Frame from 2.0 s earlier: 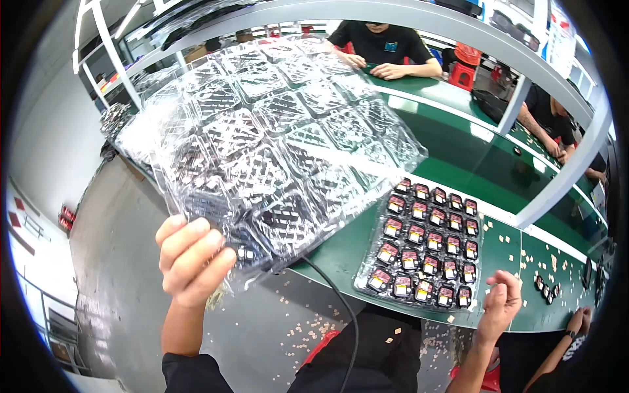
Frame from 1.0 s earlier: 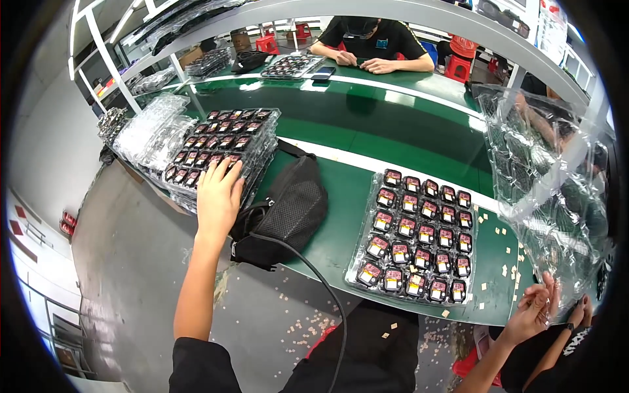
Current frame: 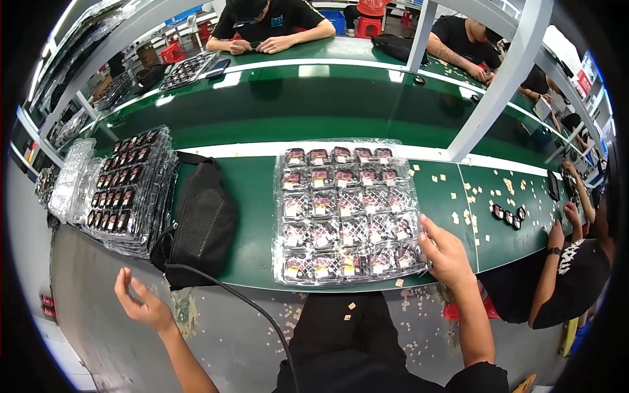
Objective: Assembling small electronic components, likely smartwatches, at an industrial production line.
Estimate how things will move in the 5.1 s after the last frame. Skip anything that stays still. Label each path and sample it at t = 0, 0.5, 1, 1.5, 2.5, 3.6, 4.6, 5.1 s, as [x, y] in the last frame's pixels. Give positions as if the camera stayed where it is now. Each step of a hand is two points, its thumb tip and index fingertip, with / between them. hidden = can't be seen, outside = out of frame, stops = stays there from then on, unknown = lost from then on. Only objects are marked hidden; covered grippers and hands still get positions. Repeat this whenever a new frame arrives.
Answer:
metal tweezers: hidden hidden hidden [445, 303] [400, 327] [391, 295] [404, 297] [408, 294]
black smartwatch module: [497, 211] [497, 211] [489, 220] [438, 271] [390, 293] [381, 296] [386, 309] [385, 311]
left hand: [133, 279]/[122, 269] [242, 313]/[232, 305] [321, 321]/[322, 314] [385, 310]/[383, 287] [382, 295]/[382, 284] [368, 314]/[368, 280] [384, 334]/[381, 302] [382, 335]/[379, 301]
right hand: [428, 248]/[417, 235] [447, 255]/[441, 240] [486, 228]/[494, 219] [426, 287]/[445, 263] [381, 310]/[406, 286] [391, 307]/[398, 275] [383, 308]/[375, 293] [386, 309]/[375, 292]

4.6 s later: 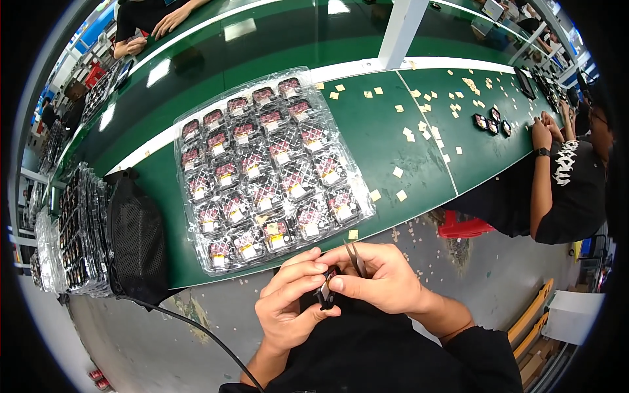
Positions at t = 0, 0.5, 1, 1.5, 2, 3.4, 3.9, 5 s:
metal tweezers: [356, 259] [360, 254] [324, 266] [324, 265] [326, 264] [461, 135] hidden [343, 316]
black smartwatch module: [327, 288] [328, 289] [299, 279] [307, 282] [309, 281] [216, 250] stops
black smartwatch module: [480, 122] [480, 122] [480, 122] [480, 122] [480, 122] [480, 122] [477, 135] [313, 291]
left hand: [343, 311]/[324, 276] [341, 312]/[322, 274] [299, 303]/[288, 252] [309, 304]/[296, 255] [316, 303]/[299, 255] [227, 267]/[215, 249] [239, 265]/[225, 245] [308, 301]/[309, 269]
right hand: [330, 281]/[317, 263] [334, 282]/[317, 261] [343, 270]/[341, 255] [344, 270]/[342, 259] [343, 266]/[342, 258] [455, 143]/[459, 133] [473, 136]/[481, 136] [334, 306]/[335, 288]

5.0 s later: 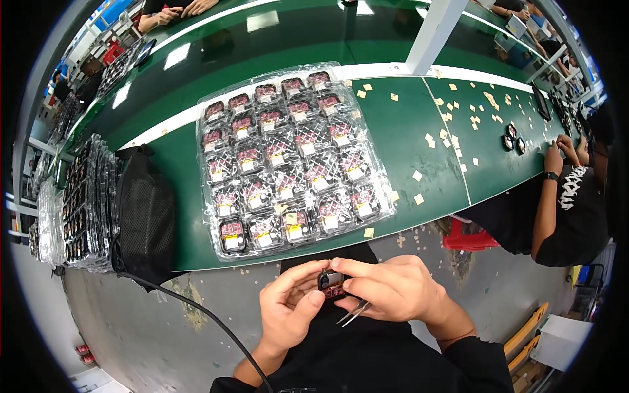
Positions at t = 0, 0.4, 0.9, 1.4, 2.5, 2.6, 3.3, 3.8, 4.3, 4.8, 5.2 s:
metal tweezers: [354, 312] [347, 312] [350, 279] [334, 266] [334, 267] [333, 268] [349, 269] [352, 267] [389, 239] [444, 200] [495, 145]
black smartwatch module: [331, 283] [325, 282] [319, 289] [317, 277] [320, 278] [320, 278] [329, 294] [330, 299] [271, 254] [271, 228] [266, 224]
left hand: [321, 294]/[324, 262] [318, 282]/[317, 265] [299, 299]/[322, 255] [309, 298]/[305, 252] [322, 302]/[309, 256] [322, 302]/[309, 256] [336, 315]/[316, 277] [340, 321]/[324, 289] [289, 264]/[266, 252] [281, 250]/[274, 238] [266, 252]/[264, 231]
right hand: [345, 301]/[350, 283] [344, 290]/[341, 279] [339, 311]/[346, 267] [352, 272]/[353, 264] [349, 273]/[349, 263] [348, 273]/[348, 263] [332, 295]/[321, 272] [335, 294]/[320, 282] [368, 260]/[359, 228] [425, 206]/[424, 184] [487, 147]/[502, 143]

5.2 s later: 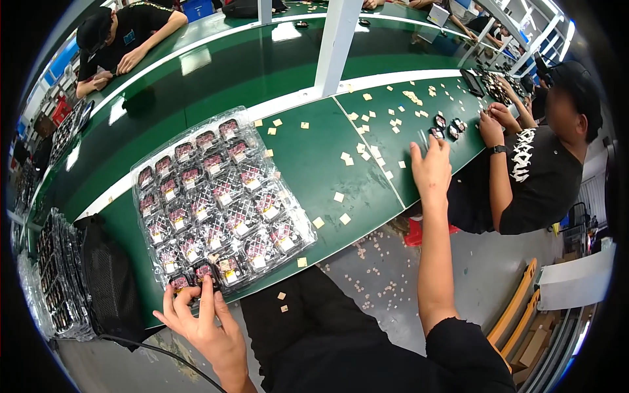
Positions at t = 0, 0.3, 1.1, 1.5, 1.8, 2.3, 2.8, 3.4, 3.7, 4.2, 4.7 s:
metal tweezers: [424, 140] [415, 170] [329, 345] [305, 308] [285, 301] [289, 302] [290, 299] [291, 299] [288, 298] [291, 342] [258, 298]
black smartwatch module: [436, 134] [435, 135] [300, 337] [272, 328] [268, 318] [276, 318] [278, 314] [278, 313] [277, 310] [265, 317] [239, 268]
left hand: [215, 297]/[209, 279] [214, 299]/[202, 279] [270, 315]/[322, 319] [245, 329]/[285, 299] [242, 317]/[278, 295] [249, 314]/[286, 297] [249, 310]/[285, 294] [252, 309]/[285, 293] [254, 311]/[280, 291] [268, 339]/[250, 303] [248, 346]/[215, 320]
right hand: [416, 145]/[431, 136] [430, 134]/[441, 135] [326, 331]/[281, 320] [307, 325]/[291, 296] [311, 299]/[299, 290] [312, 302]/[300, 296] [313, 295]/[301, 292] [314, 298]/[302, 291] [311, 301]/[302, 292] [288, 339]/[278, 316] [269, 282]/[251, 269]

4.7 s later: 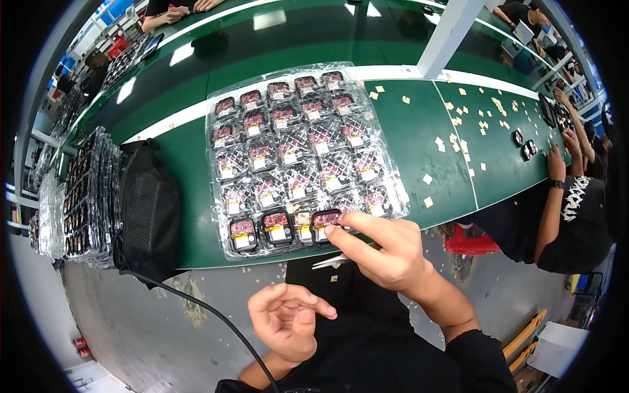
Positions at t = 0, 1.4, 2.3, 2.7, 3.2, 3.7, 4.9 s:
metal tweezers: [332, 261] hidden [403, 256] [393, 273] [346, 272] [343, 269] [343, 305]
black smartwatch module: [327, 225] [314, 219] stops
black smartwatch module: [518, 138] [516, 138] [367, 260] [359, 277] [330, 281] [335, 278] [331, 300]
left hand: [308, 313]/[277, 277] [326, 298]/[315, 280] [358, 279]/[367, 278] [360, 288]/[350, 267] [319, 308]/[314, 253] [320, 306]/[313, 252] [300, 323]/[315, 285]
right hand: [347, 247]/[336, 228] [512, 135]/[522, 140] [375, 267]/[363, 260] [376, 290]/[353, 273] [356, 282]/[361, 265] [366, 282]/[362, 267] [365, 302]/[363, 296]

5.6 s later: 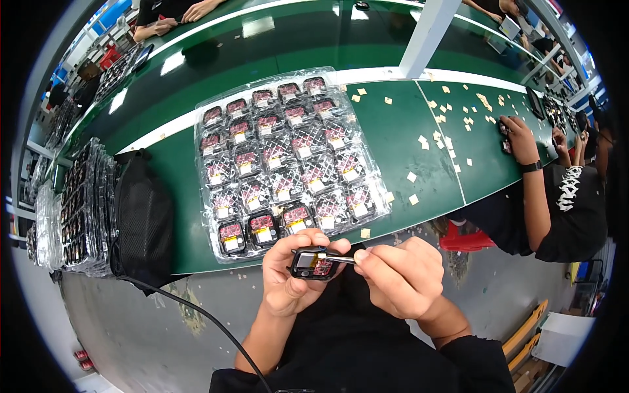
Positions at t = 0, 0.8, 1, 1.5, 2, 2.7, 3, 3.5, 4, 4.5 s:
metal tweezers: [339, 258] [339, 259] [342, 257] [342, 248] [349, 246] [344, 245] [369, 255] [387, 249] [384, 246] [355, 287]
black smartwatch module: [314, 263] [318, 266] [318, 265] [327, 262] [332, 258] [334, 258] [331, 278] [312, 318] [306, 321] [338, 269]
left hand: [296, 289]/[305, 236] [305, 297]/[305, 239] [306, 299]/[308, 241] [319, 293]/[315, 234] [330, 284]/[317, 230] [343, 283]/[319, 234] [329, 313]/[320, 251] [284, 342]/[302, 296] [286, 349]/[301, 301] [347, 275]/[335, 276]
right hand: [362, 262]/[360, 253] [355, 261]/[359, 253] [351, 260]/[357, 249] [355, 252]/[363, 242] [357, 248]/[365, 241] [357, 250]/[363, 242] [368, 259]/[376, 245] [378, 254]/[381, 240] [376, 251]/[380, 239] [343, 280]/[347, 258]

